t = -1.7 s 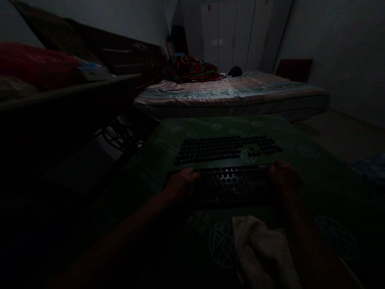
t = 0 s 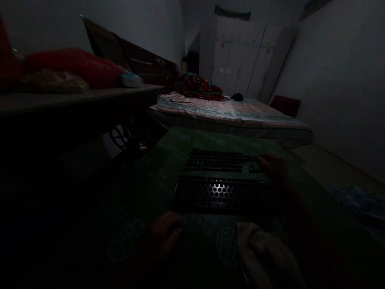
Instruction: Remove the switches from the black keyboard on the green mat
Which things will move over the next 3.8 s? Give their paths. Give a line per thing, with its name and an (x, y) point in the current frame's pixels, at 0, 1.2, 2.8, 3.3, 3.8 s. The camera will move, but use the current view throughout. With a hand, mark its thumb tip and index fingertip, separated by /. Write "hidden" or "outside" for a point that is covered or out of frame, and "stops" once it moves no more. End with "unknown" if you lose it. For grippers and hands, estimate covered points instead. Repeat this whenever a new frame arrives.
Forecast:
small blue cleaning tool with wire puller: hidden hidden (196, 239) (175, 240) (182, 235)
left hand: (178, 229)/(184, 226) (228, 220)/(226, 219) (197, 256)/(195, 240) unknown
right hand: (259, 158)/(257, 160) (225, 249)/(217, 215) (199, 275)/(189, 253) (183, 268)/(188, 231) (195, 267)/(194, 227)

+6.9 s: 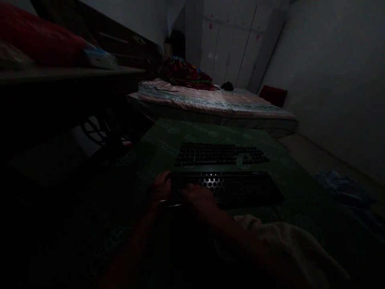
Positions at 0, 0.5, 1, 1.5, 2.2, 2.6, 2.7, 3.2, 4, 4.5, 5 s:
small blue cleaning tool with wire puller: (181, 200) (183, 196) (185, 192) (181, 186) (182, 182) (177, 183) (176, 181) (174, 189) (192, 188) (209, 194) (225, 183)
right hand: (189, 199)/(187, 198) (189, 197)/(188, 196) (189, 194)/(188, 194) (185, 191)/(184, 190) (185, 187)/(185, 186) (181, 186)/(181, 185) (181, 184)/(179, 183) (178, 194)/(178, 192) (197, 194)/(195, 192) (210, 200)/(207, 198) (225, 189)/(222, 187)

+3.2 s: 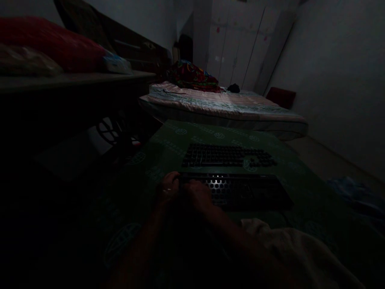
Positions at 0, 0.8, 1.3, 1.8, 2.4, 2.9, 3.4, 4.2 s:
small blue cleaning tool with wire puller: (181, 189) (199, 188) (215, 195) (231, 185) (209, 199) hidden hidden (236, 188)
right hand: (185, 193)/(185, 191) (204, 194)/(201, 192) (217, 200)/(213, 199) (231, 190)/(229, 188) (214, 207)/(212, 207) unknown

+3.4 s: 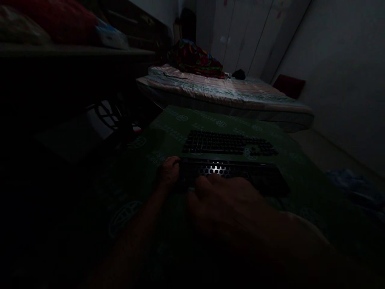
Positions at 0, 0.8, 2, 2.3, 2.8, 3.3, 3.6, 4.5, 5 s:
small blue cleaning tool with wire puller: hidden (236, 173) (248, 165) (248, 171) (224, 176) (238, 177) (225, 178) (220, 178) (231, 178)
right hand: (207, 202)/(204, 203) (240, 179)/(236, 179) (249, 170)/(248, 168) (249, 177)/(248, 174) (230, 182)/(227, 181) (242, 181)/(240, 180) (231, 182)/(230, 182) (227, 183)/(223, 183) (236, 187)/(231, 185)

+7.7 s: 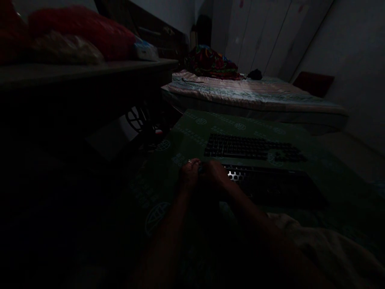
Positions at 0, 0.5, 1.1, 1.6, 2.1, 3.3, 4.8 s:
small blue cleaning tool with wire puller: (202, 167) (202, 173) (203, 166) (201, 168) (206, 161) (269, 162) (281, 179)
right hand: (201, 173)/(202, 173) (205, 181)/(204, 180) (206, 169)/(205, 169) (201, 173)/(201, 172) (208, 166)/(206, 167) (272, 171)/(270, 168) (279, 193)/(276, 192)

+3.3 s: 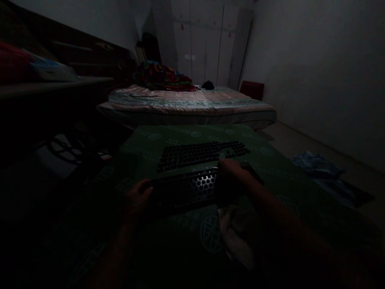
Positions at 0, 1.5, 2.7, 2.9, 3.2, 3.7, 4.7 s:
small blue cleaning tool with wire puller: (219, 166) (229, 179) (218, 179) (191, 199) (212, 179) (204, 180) (219, 170)
right hand: (222, 174)/(221, 171) (228, 192)/(228, 192) (216, 185)/(215, 184) (196, 207)/(192, 204) (214, 184)/(212, 183) (205, 186)/(204, 185) (221, 167)/(218, 166)

